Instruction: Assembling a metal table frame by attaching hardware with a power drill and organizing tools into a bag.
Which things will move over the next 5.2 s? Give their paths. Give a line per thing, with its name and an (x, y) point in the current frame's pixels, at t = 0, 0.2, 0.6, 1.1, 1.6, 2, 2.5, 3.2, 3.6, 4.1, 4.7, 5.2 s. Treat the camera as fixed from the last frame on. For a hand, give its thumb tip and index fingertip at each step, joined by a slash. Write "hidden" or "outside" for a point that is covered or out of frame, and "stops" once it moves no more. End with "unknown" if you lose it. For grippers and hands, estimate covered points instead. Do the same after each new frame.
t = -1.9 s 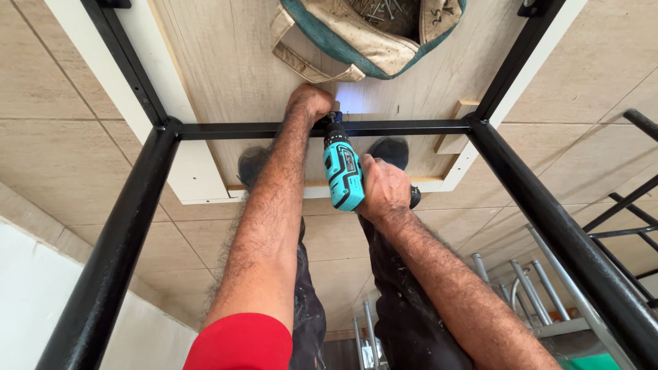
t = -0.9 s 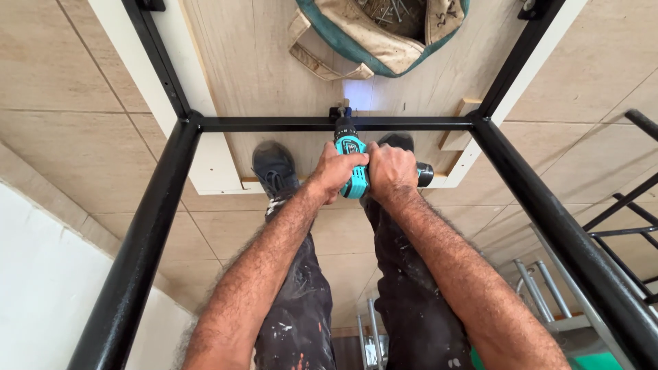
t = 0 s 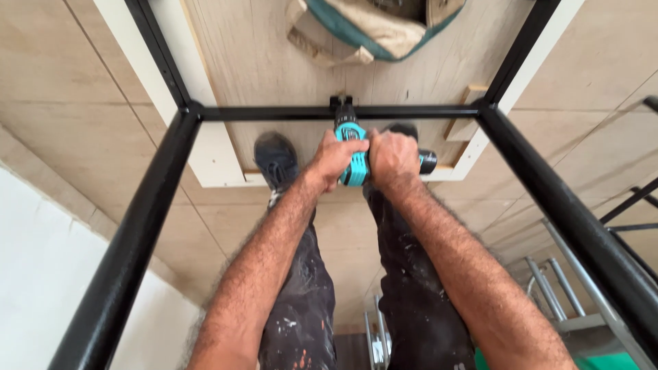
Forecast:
turquoise cordless drill: (353, 150) (354, 150) (370, 179) (408, 172) (424, 205) (487, 286) (573, 358) outside outside hidden hidden hidden
beige and teal canvas tool bag: (382, 17) (382, 17) (382, 17) outside outside (446, 50) (516, 340) outside outside (615, 269) outside outside
left hand: (371, 145)/(345, 137) (376, 144)/(350, 138) (374, 145)/(363, 155) (341, 14)/(281, 7) (339, 47)/(332, 57) (384, 73)/(388, 60) (386, 361)/(407, 357) outside outside (491, 341)/(495, 342) outside outside/(454, 37)
right hand: (371, 143)/(373, 144) (371, 161)/(373, 141) (386, 188)/(384, 161) (410, 188)/(416, 168) (424, 221)/(431, 201) (486, 312)/(490, 286) outside/(570, 365) outside outside outside unknown

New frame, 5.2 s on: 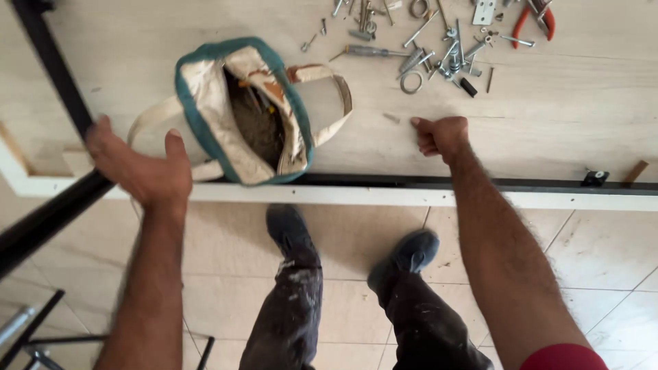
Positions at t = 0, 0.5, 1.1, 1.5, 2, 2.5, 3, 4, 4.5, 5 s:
beige and teal canvas tool bag: (247, 113) (247, 113) (247, 113) (247, 113) (247, 113) (247, 113) (248, 119) (237, 125) (242, 117) (238, 113)
bunch of metal screws, bolts and washers: (432, 41) (432, 41) (435, 27) (446, 16) (448, 20) (430, 47) (432, 51) (428, 76) (428, 76) (431, 70)
small orange-handled pliers: (534, 14) (534, 14) (534, 14) (520, 14) (501, 14) (482, 13) (483, 26) (259, 132) (248, 133) (248, 133)
right hand: (411, 118)/(427, 133) (413, 119)/(423, 136) (412, 114)/(420, 132) (505, 2)/outside (452, 16)/outside (388, 38)/(414, 2) (415, 36)/(417, 9) (223, 91)/(223, 95) (415, 105)/(443, 60) (396, 111)/(466, 58)

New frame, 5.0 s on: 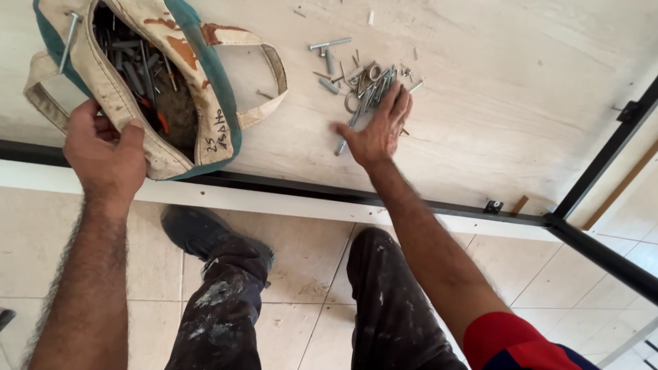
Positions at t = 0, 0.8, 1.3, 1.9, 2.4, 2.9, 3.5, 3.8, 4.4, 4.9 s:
beige and teal canvas tool bag: (142, 82) (153, 90) (145, 84) (143, 84) (140, 82) (137, 75) (137, 77) (135, 76) (148, 87) (161, 92)
bunch of metal screws, bolts and washers: (368, 86) (363, 76) (355, 80) (350, 82) (378, 89) (380, 91) (368, 96) (336, 85) (327, 78) (278, 81)
right hand: (331, 121)/(400, 82) (394, 96)/(395, 61) (133, 77)/(131, 39) (305, 38)/outside (291, 108)/(280, 64) (274, 80)/(278, 54) (342, 134)/(391, 77) (303, 121)/(322, 67) (310, 85)/(311, 82) (271, 87)/(259, 76)

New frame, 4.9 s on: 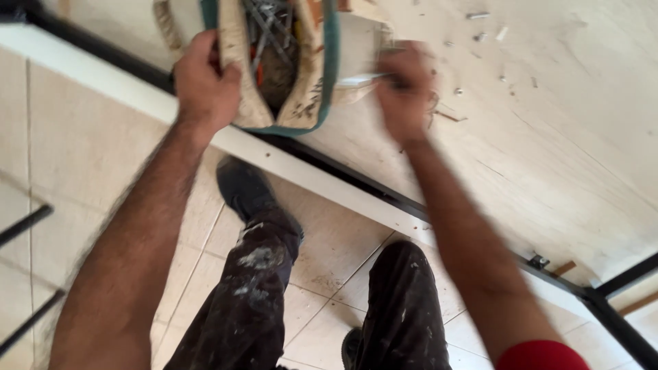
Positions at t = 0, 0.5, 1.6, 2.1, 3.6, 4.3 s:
beige and teal canvas tool bag: (269, 49) (265, 31) (268, 42) stops
bunch of metal screws, bolts and washers: (389, 74) (444, 99) (397, 130) (396, 136) (430, 118) (417, 121)
left hand: (231, 63)/(229, 38) (235, 63)/(225, 30) (376, 136)/(382, 84) (388, 149)/(396, 123) (370, 142)/(380, 135) (400, 124)/(401, 127)
right hand: (381, 78)/(377, 64) (370, 106)/(396, 71) (406, 145)/(393, 112) (379, 146)/(405, 99) (418, 136)/(444, 107) (415, 119)/(418, 125)

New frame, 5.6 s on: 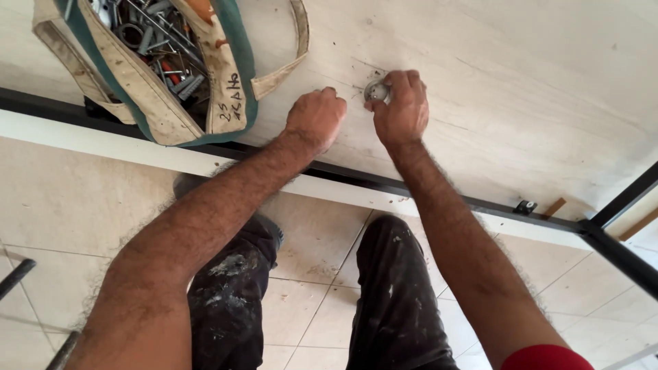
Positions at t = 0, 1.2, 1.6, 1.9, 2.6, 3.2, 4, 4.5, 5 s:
beige and teal canvas tool bag: (162, 53) (162, 53) (162, 53) (162, 53) (162, 53) (162, 53) (177, 75) (216, 53) (383, 68)
bunch of metal screws, bolts and washers: (377, 92) (318, 98) (329, 88) hidden hidden hidden hidden hidden hidden
left hand: (327, 118)/(335, 116) (212, 59)/(213, 64) (237, 69)/(241, 82) (354, 117)/(351, 98) (335, 109)/(335, 102) (143, 54)/(140, 61) (146, 45)/(100, 41) (198, 70)/(181, 42) (338, 159)/(347, 146)
right hand: (372, 104)/(387, 84) (305, 101)/(309, 107) (313, 88)/(307, 74) (366, 93)/(366, 72) (375, 96)/(379, 98) (245, 102)/(245, 72) (227, 100)/(227, 89) (266, 75)/(277, 72) (423, 108)/(433, 103)

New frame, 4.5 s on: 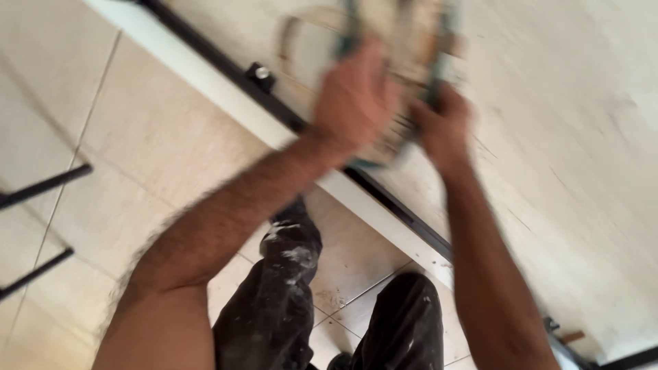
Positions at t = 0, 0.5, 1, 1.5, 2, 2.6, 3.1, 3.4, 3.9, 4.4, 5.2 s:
beige and teal canvas tool bag: (396, 72) (493, 141) (491, 145) (503, 141) (503, 141) (503, 141) (503, 141) (503, 141) (501, 131) (518, 135) (349, 165)
left hand: (389, 80)/(387, 54) (433, 197)/(443, 190) (415, 178)/(413, 168) (360, 82)/(360, 87) outside outside outside outside (504, 132)/(495, 113) (495, 172)/(484, 149) (325, 246)/(340, 242)
right hand: (414, 105)/(423, 106) (507, 188)/(516, 187) (482, 20)/(506, 8) (509, 148)/(504, 148) (565, 225)/(562, 229) (564, 217)/(554, 231) (557, 219)/(549, 235) (563, 217)/(553, 229) (532, 200)/(527, 198) (498, 202)/(494, 194) (514, 191)/(507, 189)

